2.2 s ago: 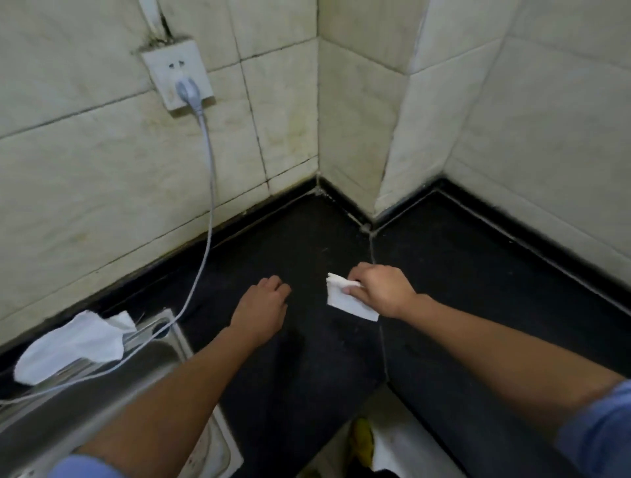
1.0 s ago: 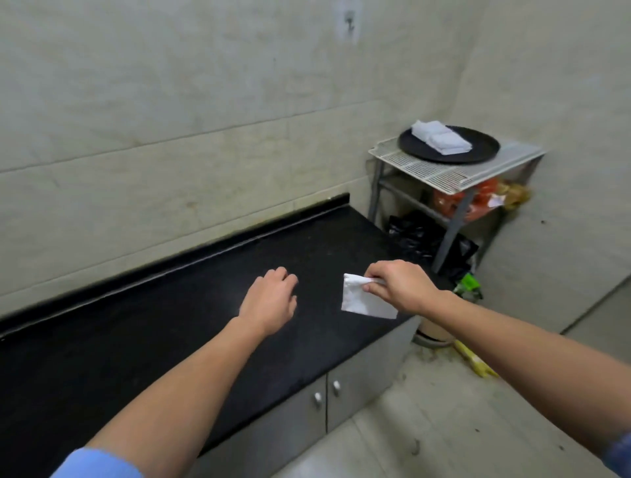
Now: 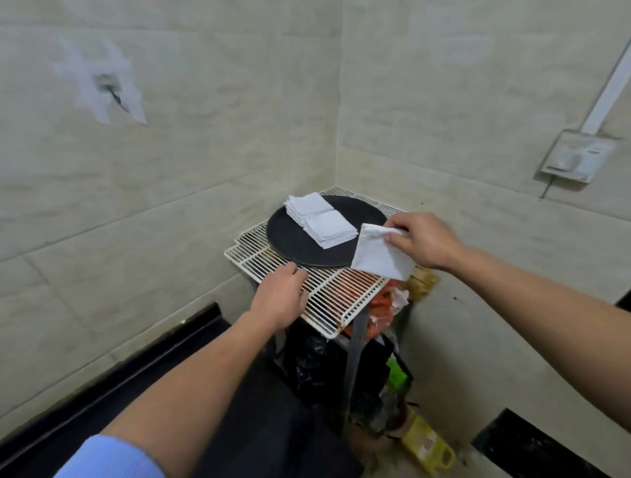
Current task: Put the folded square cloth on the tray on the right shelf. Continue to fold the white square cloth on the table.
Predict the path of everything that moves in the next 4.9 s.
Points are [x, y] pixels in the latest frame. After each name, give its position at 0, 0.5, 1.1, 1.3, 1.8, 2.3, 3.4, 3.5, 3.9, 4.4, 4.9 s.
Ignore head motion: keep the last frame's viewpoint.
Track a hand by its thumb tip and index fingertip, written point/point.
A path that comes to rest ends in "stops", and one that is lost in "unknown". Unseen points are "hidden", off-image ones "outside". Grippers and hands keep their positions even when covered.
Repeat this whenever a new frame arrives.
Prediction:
white square cloth: [382, 253] [369, 194] [342, 211] [336, 216] [334, 218] [349, 216] hidden hidden hidden hidden hidden
left hand: [304, 292]/[302, 282] [319, 243]/[311, 234] [312, 249]/[306, 245] [312, 248]/[305, 246] [310, 247]/[305, 243] [262, 313]/[253, 309] unknown
right hand: [386, 237]/[384, 234] [359, 185]/[356, 185] [325, 206]/[323, 207] [321, 211]/[316, 207] [318, 227]/[309, 215] [282, 252]/[270, 247] unknown

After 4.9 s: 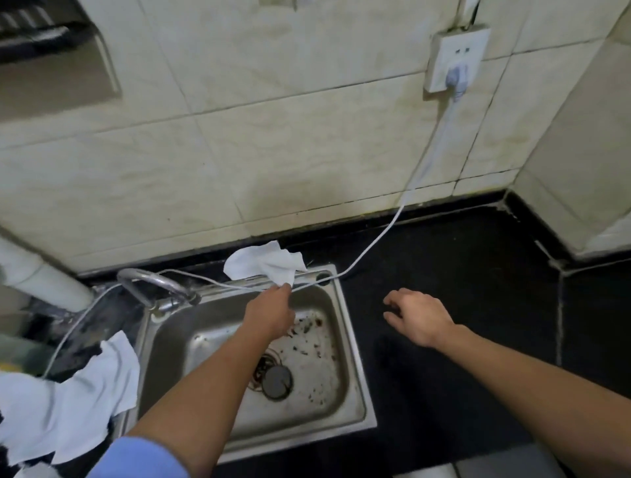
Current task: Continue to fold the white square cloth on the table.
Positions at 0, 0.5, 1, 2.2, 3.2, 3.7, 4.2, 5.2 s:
white square cloth: [264, 262] [260, 259] [281, 256] [477, 327] [473, 325] [438, 341] [432, 329] [467, 333]
left hand: [289, 307]/[289, 292] [285, 268]/[286, 248] [292, 249]/[295, 250] [444, 323]/[449, 318] [441, 282]/[438, 283] [392, 319]/[387, 310] [388, 310]/[387, 311] [434, 342]/[437, 333]
right hand: [384, 311]/[384, 298] [377, 287]/[376, 280] [381, 290]/[381, 284] [524, 340]/[522, 321] [545, 348]/[544, 348] [506, 387]/[498, 381] [472, 314]/[468, 309] [499, 399]/[496, 380]

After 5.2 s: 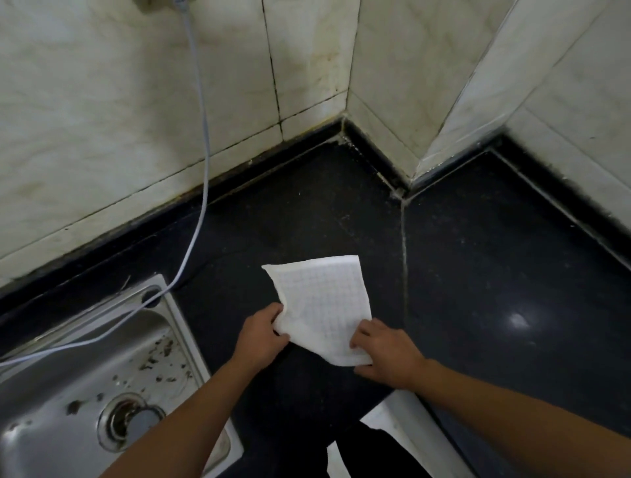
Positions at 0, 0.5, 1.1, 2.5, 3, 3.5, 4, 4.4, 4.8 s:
white square cloth: [322, 306] [311, 320] [312, 323] [310, 312] [312, 314] [313, 314] [312, 313] [313, 312] [280, 318]
left hand: [286, 336]/[286, 326] [266, 334]/[255, 333] [269, 414]/[277, 398] [266, 300]/[268, 301] [262, 356]/[259, 354] [273, 340]/[276, 307] [273, 340]/[275, 308] [274, 340]/[276, 308] [238, 338]/[237, 317]
right hand: [357, 369]/[354, 347] [363, 355]/[357, 338] [383, 393]/[378, 376] [345, 290]/[347, 285] [376, 322]/[375, 323] [354, 303]/[364, 304] [350, 299]/[364, 293] [345, 292]/[352, 294] [285, 307]/[290, 304]

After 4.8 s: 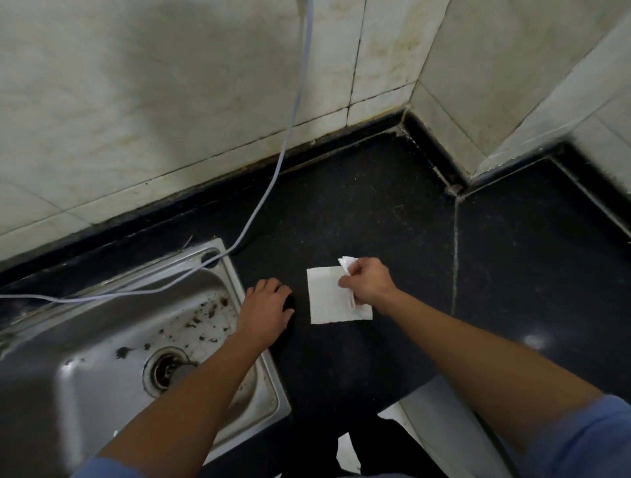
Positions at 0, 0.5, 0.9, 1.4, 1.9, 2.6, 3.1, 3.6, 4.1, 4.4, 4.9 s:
white square cloth: [335, 292] [335, 295] [335, 296] [336, 296] [337, 299] [461, 315] outside outside hidden hidden hidden
left hand: [294, 305]/[292, 287] [276, 310]/[274, 294] [316, 312]/[317, 280] [316, 312]/[317, 280] [269, 322]/[270, 303] [391, 285]/[395, 272] outside outside unknown
right hand: [341, 283]/[347, 279] [308, 292]/[316, 294] [361, 316]/[362, 314] [366, 278]/[358, 263] [331, 284]/[332, 272] [485, 319]/[494, 316] outside unknown

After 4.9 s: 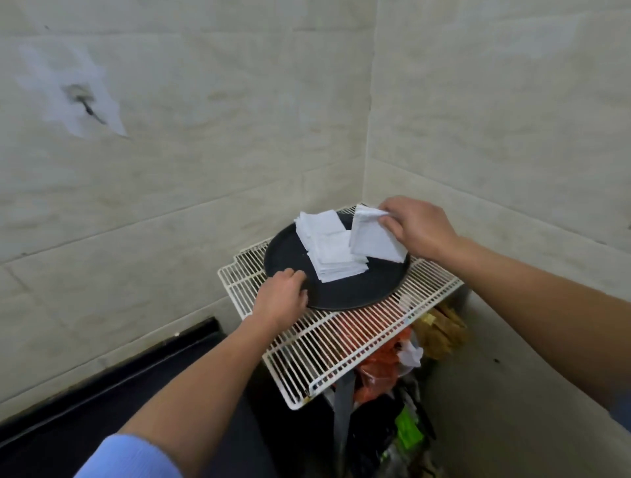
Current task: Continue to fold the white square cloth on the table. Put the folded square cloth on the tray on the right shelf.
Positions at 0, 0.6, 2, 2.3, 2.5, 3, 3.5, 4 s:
white square cloth: [376, 236] [326, 222] [314, 225] [314, 225] hidden hidden hidden hidden
left hand: [306, 287]/[305, 280] [305, 266]/[300, 260] [229, 301]/[222, 297] outside outside unknown
right hand: [383, 215]/[380, 213] [326, 196]/[324, 196] [259, 227]/[253, 221] [92, 407]/[93, 395] outside unknown

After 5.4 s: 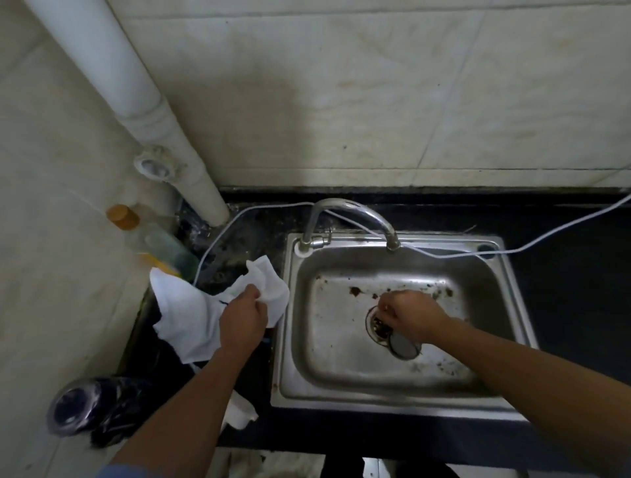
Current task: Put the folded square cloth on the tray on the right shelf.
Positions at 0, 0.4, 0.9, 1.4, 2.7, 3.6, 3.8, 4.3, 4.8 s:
white square cloth: [258, 293] [367, 307] outside outside outside outside outside outside outside
left hand: [257, 299]/[257, 302] [370, 286]/[367, 282] outside outside [630, 285]/[616, 279] [609, 363]/[607, 358] [607, 366]/[605, 360] [610, 362]/[608, 345] [606, 412]/[620, 405]
right hand: [377, 309]/[380, 306] [481, 327]/[479, 320] outside outside outside outside outside outside outside

